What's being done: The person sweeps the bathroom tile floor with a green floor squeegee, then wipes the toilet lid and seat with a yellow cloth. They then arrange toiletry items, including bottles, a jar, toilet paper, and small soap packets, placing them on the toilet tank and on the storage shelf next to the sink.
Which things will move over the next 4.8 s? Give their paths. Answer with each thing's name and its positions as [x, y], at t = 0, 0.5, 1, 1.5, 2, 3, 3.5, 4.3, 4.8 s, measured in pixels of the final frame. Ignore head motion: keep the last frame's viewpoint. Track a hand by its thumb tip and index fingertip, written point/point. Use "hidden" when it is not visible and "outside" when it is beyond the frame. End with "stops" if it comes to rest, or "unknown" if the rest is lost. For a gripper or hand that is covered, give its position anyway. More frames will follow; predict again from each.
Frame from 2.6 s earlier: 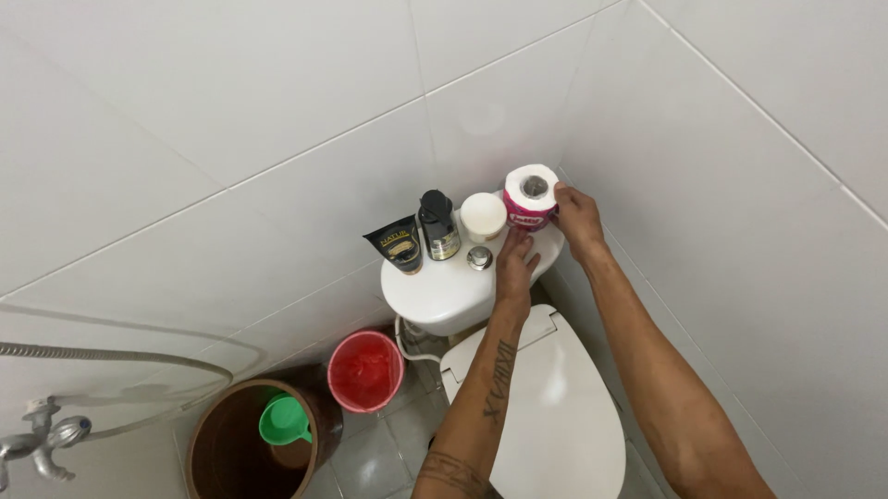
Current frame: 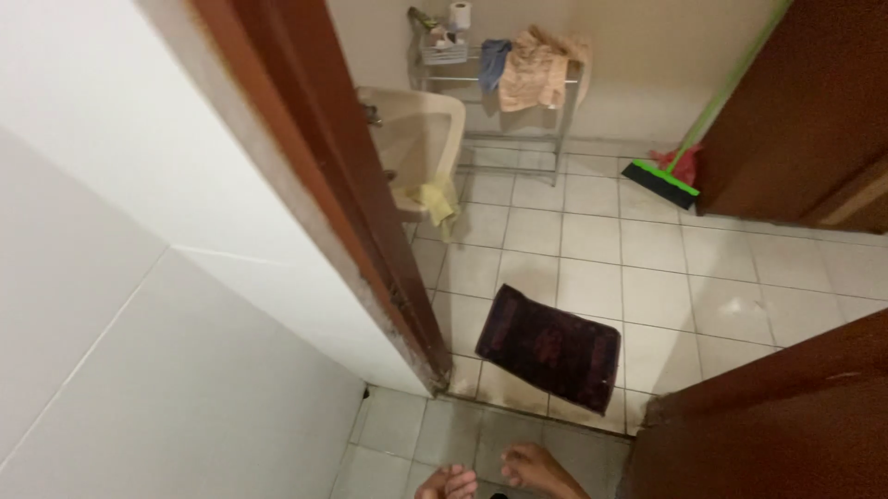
white toilet paper roll: [459, 15] [459, 15] [459, 15] [459, 15] [459, 15] [459, 15] [459, 15] outside [428, 23]
left hand: [445, 463]/[460, 466] [525, 342]/[530, 357] [558, 222]/[567, 233] [548, 151]/[556, 159] [506, 98]/[516, 104] [446, 59]/[452, 64] [443, 34]/[449, 40] outside/[434, 1] [420, 18]/[420, 34]
right hand: [506, 453]/[504, 460] [565, 351]/[559, 362] [598, 253]/[591, 263] [571, 157]/[567, 170] [554, 95]/[550, 108] [466, 46]/[465, 55] outside outside [430, 13]/[432, 19]

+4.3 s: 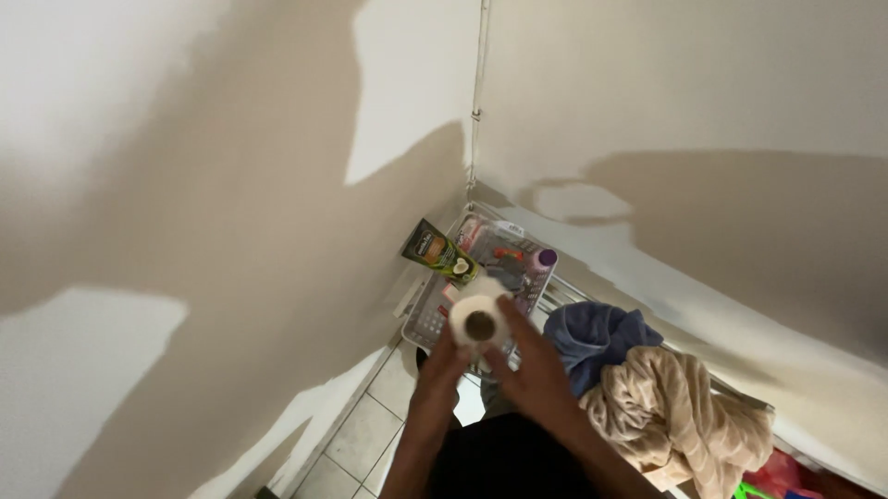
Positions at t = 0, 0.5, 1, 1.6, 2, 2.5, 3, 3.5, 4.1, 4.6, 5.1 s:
white toilet paper roll: [480, 319] [439, 321] [448, 322] [516, 258] [496, 255] stops
purple Zen soap box: hidden hidden hidden hidden hidden hidden [516, 324] [516, 324] [514, 329] [502, 345] [492, 340]
clear bottle with white cap: [503, 328] [503, 328] [503, 328] [503, 328] [502, 341] [491, 335] [435, 323] [449, 314] stops
left hand: [468, 349]/[461, 318] [412, 337]/[415, 324] [413, 340]/[414, 327] [490, 267]/[491, 257] [498, 355]/[497, 344] [489, 352]/[482, 339] [437, 326]/[425, 311] [501, 364]/[501, 350] [486, 331]/[501, 335] [484, 352]/[497, 349] [476, 365]/[470, 345]
right hand: [486, 349]/[504, 301] [441, 338]/[456, 304] [453, 341]/[470, 302] [530, 264]/[542, 245] [511, 336]/[519, 311] [518, 323]/[512, 309] [524, 307]/[520, 294] [530, 306]/[532, 296] [521, 305]/[517, 294] [513, 319]/[513, 318] [515, 330]/[509, 302]

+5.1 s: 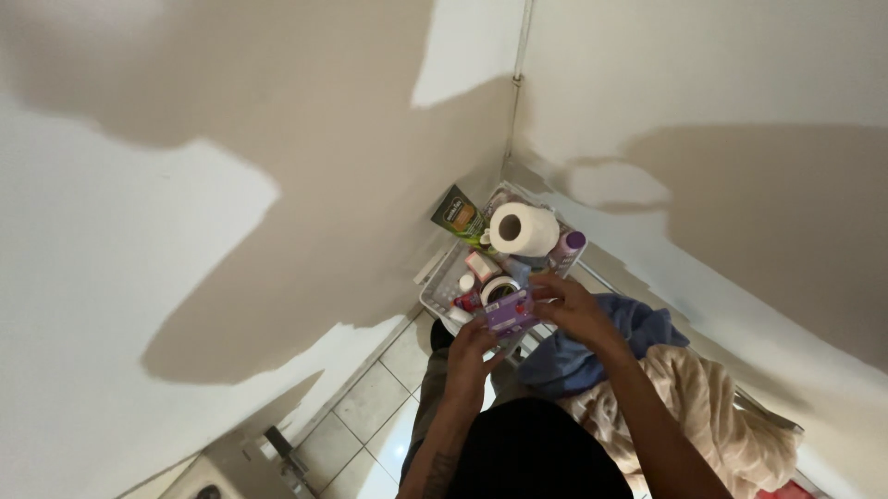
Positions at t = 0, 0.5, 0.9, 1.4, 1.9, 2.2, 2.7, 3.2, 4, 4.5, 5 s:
purple Zen soap box: [509, 313] [500, 326] [473, 345] [385, 481] outside outside outside outside outside outside outside
left hand: [490, 337]/[486, 318] [507, 348]/[509, 336] [475, 361]/[474, 350] outside/[371, 479] outside outside outside outside outside outside outside
right hand: [534, 307]/[531, 280] [506, 310]/[501, 300] [476, 331]/[461, 307] [407, 451]/[402, 432] outside outside outside outside outside outside outside

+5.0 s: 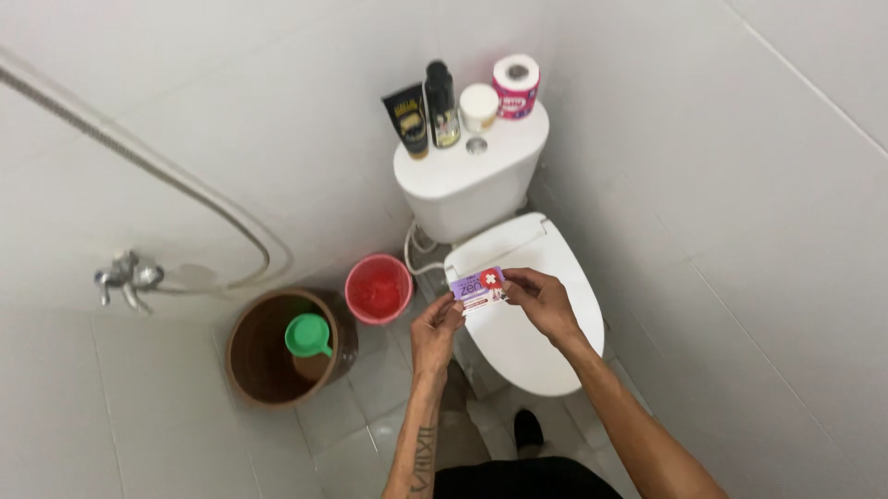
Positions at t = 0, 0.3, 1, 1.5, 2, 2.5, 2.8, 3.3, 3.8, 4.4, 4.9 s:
purple Zen soap box: [480, 288] [446, 207] [437, 166] [439, 170] [439, 170] [439, 170] hidden hidden hidden hidden hidden
left hand: [459, 299]/[452, 290] [429, 220]/[427, 215] [426, 182]/[424, 178] [424, 204]/[423, 200] [472, 344]/[477, 339] [580, 461]/[579, 456] outside outside outside outside outside
right hand: [506, 282]/[504, 273] [469, 201]/[472, 195] [460, 159]/[464, 156] [468, 192]/[473, 189] [531, 371]/[528, 368] outside outside outside outside outside outside

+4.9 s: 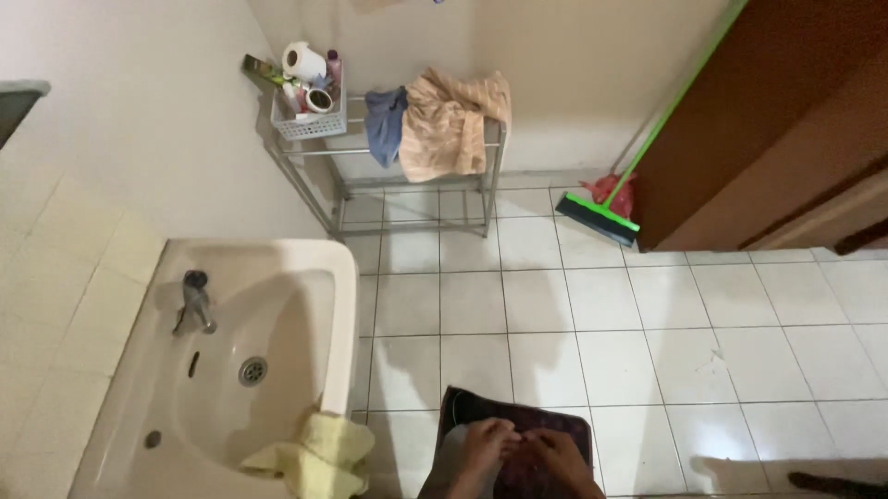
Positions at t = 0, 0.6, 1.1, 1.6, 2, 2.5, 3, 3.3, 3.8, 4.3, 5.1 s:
small pink and blue tube: hidden hidden [315, 76] [315, 76] [315, 76] [315, 76] [313, 70] [313, 65] [306, 61] [310, 70] [299, 52]
left hand: [508, 417]/[512, 421] [438, 260]/[450, 267] [385, 168]/[395, 171] [336, 113]/[345, 117] [321, 91]/[327, 95] [322, 81]/[312, 74] [329, 91]/[332, 89] [323, 82]/[312, 71] [316, 101]/[317, 97] [318, 94]/[321, 100] [311, 82]/[311, 82]
right hand: [530, 430]/[525, 431] [463, 258]/[460, 265] [408, 161]/[407, 171] [368, 118]/[372, 130] [338, 70]/[339, 78] [333, 86]/[329, 84] [319, 72]/[315, 69] [322, 72]/[318, 66] [322, 75]/[320, 70] [324, 89]/[321, 88] [298, 52]/[282, 29]

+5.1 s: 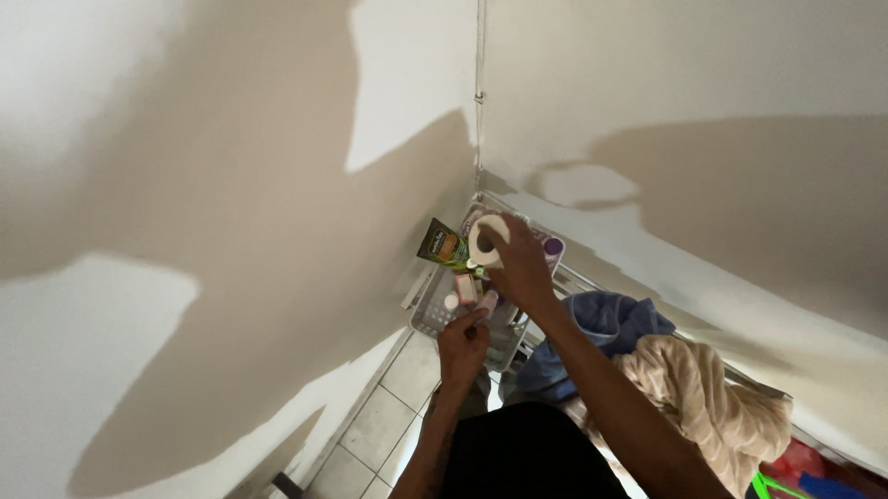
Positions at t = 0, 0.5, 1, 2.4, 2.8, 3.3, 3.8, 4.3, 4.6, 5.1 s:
white toilet paper roll: [493, 241] [519, 284] [464, 339] [438, 308] stops
green and orange packet: hidden [507, 245] [507, 245] [507, 245] [506, 249] [506, 271] [495, 324] [487, 360] [498, 346] [509, 273]
left hand: [481, 324]/[484, 310] [480, 325]/[481, 300] [473, 364]/[458, 324] [448, 345]/[413, 314] [444, 343]/[411, 319] [451, 334]/[441, 318] [480, 328]/[488, 323] [474, 371]/[478, 366] [480, 354]/[484, 349] [496, 317]/[493, 301]
right hand: [490, 273]/[489, 229] [505, 309]/[524, 276] [470, 371]/[476, 317] [524, 254]/[516, 239] [520, 251]/[515, 247] [535, 266]/[535, 268] [521, 312]/[509, 301] [495, 358]/[489, 352] [506, 339]/[499, 333] [518, 271]/[513, 262]

